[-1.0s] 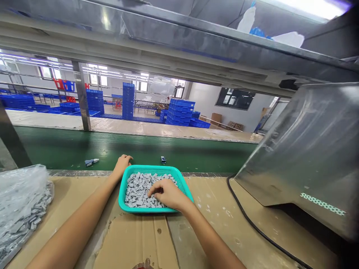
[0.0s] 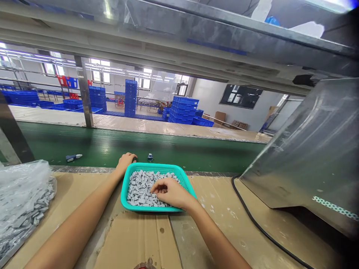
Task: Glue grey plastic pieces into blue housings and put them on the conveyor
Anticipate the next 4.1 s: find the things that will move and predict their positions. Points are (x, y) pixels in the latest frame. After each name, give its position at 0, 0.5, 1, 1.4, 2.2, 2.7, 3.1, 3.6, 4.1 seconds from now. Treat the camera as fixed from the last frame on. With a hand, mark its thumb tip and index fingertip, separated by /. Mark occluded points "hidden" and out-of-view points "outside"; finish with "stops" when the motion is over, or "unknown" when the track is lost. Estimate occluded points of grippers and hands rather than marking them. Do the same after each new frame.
blue housing with grey tip: (150, 157) (150, 157) (132, 157) hidden (75, 250) (64, 260) (59, 252) (68, 246) (86, 235)
small grey plastic piece: hidden hidden hidden (158, 179) (135, 233) outside outside outside outside
left hand: (134, 161)/(136, 158) (135, 161)/(137, 154) (135, 162)/(136, 159) (115, 157)/(120, 157) (138, 232)/(134, 235) (122, 242)/(137, 213) (131, 219)/(140, 203) (128, 221)/(138, 203) (130, 223)/(139, 213)
right hand: (161, 195)/(150, 196) (158, 195)/(153, 197) (161, 188)/(152, 184) (161, 183)/(157, 176) (148, 239)/(133, 244) outside outside outside outside

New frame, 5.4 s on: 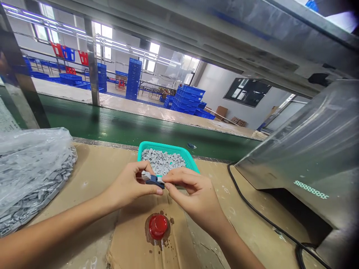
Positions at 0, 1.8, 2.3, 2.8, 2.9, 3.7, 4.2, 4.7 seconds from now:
blue housing with grey tip: (153, 180) hidden (124, 130) stops
blue housing with grey tip: (192, 146) (192, 146) (182, 138) (207, 144) (193, 149) (164, 176) (158, 187) (159, 187)
small grey plastic piece: hidden hidden hidden hidden (164, 164) (169, 205) (173, 198) (173, 211)
left hand: (166, 192)/(152, 180) (134, 134)/(136, 124) (169, 141)/(168, 140) (169, 159)/(164, 162) (168, 164)/(162, 166) (167, 184)/(169, 173) (175, 198)/(168, 199) (170, 195)/(169, 187)
right hand: (169, 183)/(161, 182) (174, 169)/(165, 167) (174, 172)/(166, 171) (171, 166)/(165, 166) (166, 168)/(161, 169) (180, 207)/(174, 210) (180, 208)/(171, 209) (183, 218)/(176, 222)

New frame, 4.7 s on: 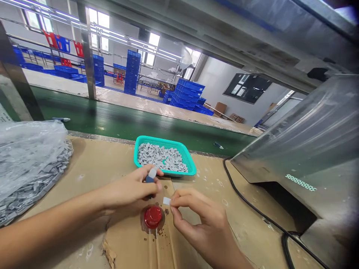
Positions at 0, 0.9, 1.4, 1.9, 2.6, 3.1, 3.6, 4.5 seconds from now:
blue housing with grey tip: (151, 176) (157, 172) (157, 178) (159, 185) (126, 138) (107, 133) (94, 130) (94, 130)
blue housing with grey tip: (218, 145) (218, 145) (218, 145) (218, 145) (218, 145) (218, 145) (196, 151) (140, 168)
small grey plastic piece: (167, 201) (158, 215) (166, 208) (165, 185) hidden hidden hidden hidden
left hand: (164, 186)/(164, 179) (158, 178)/(161, 169) (159, 186)/(159, 175) (164, 193)/(160, 183) (133, 134)/(137, 127) unknown
right hand: (176, 208)/(169, 211) (169, 222)/(163, 230) (175, 210)/(170, 214) (172, 191)/(166, 189) (179, 158)/(169, 153) (172, 164)/(167, 163) (175, 167)/(168, 164) (158, 178)/(150, 182)

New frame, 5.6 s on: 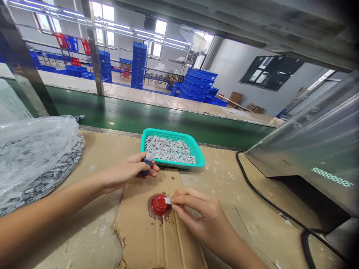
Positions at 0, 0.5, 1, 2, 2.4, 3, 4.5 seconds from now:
blue housing with grey tip: (147, 164) (152, 165) (157, 174) (129, 111) (122, 115) (115, 119) (115, 119)
small grey plastic piece: (168, 200) (164, 203) (171, 174) hidden hidden hidden hidden
left hand: (153, 165)/(156, 166) (155, 169)/(159, 162) (160, 180)/(158, 171) (133, 114)/(132, 108) (130, 124)/(126, 111) (129, 123)/(133, 118) (129, 126)/(131, 126)
right hand: (177, 202)/(169, 205) (177, 206)/(166, 211) (178, 179)/(173, 178) (173, 150)/(168, 149) (177, 152)/(172, 152) (179, 154)/(173, 150) (180, 148)/(176, 144)

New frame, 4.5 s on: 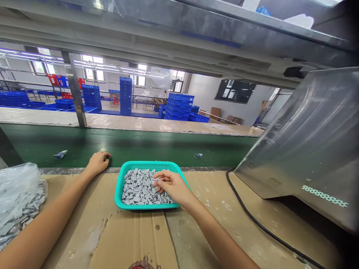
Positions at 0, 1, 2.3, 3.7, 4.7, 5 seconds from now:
blue housing with grey tip: (198, 155) (198, 155) (198, 155) (198, 155) (198, 155) (116, 155)
left hand: (107, 159)/(110, 158) (104, 159)/(111, 158) (105, 160)/(111, 161) (107, 160)/(114, 161) (117, 159)/(121, 147) (121, 160)/(123, 157)

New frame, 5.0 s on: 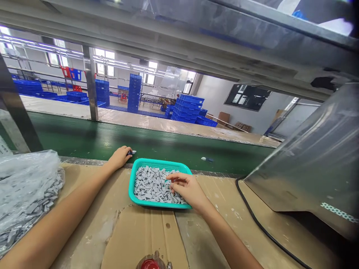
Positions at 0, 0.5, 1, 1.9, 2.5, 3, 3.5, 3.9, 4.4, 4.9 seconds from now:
blue housing with grey tip: (131, 152) (125, 150) (139, 173) (137, 175) (149, 190) (155, 209) (155, 205) (125, 157) (115, 144) (113, 157)
blue housing with grey tip: (207, 159) (207, 159) (207, 159) (207, 159) (207, 159) (207, 159) (207, 159) (207, 159) (207, 159) (146, 155)
small grey plastic piece: (168, 182) (171, 208) outside outside outside (167, 210) (161, 204) hidden hidden hidden
left hand: (132, 157)/(134, 154) (133, 146)/(133, 150) (145, 170)/(146, 171) (146, 181)/(144, 174) (153, 204)/(153, 191) (160, 224)/(163, 213) (164, 217)/(160, 208) (130, 155)/(132, 152) (115, 150)/(118, 142) (141, 156)/(144, 152)
right hand: (171, 185)/(166, 178) (171, 214)/(168, 205) outside outside outside (175, 220)/(170, 214) (167, 221)/(156, 212) (175, 177)/(170, 168) (172, 193)/(164, 188) (172, 193)/(167, 195)

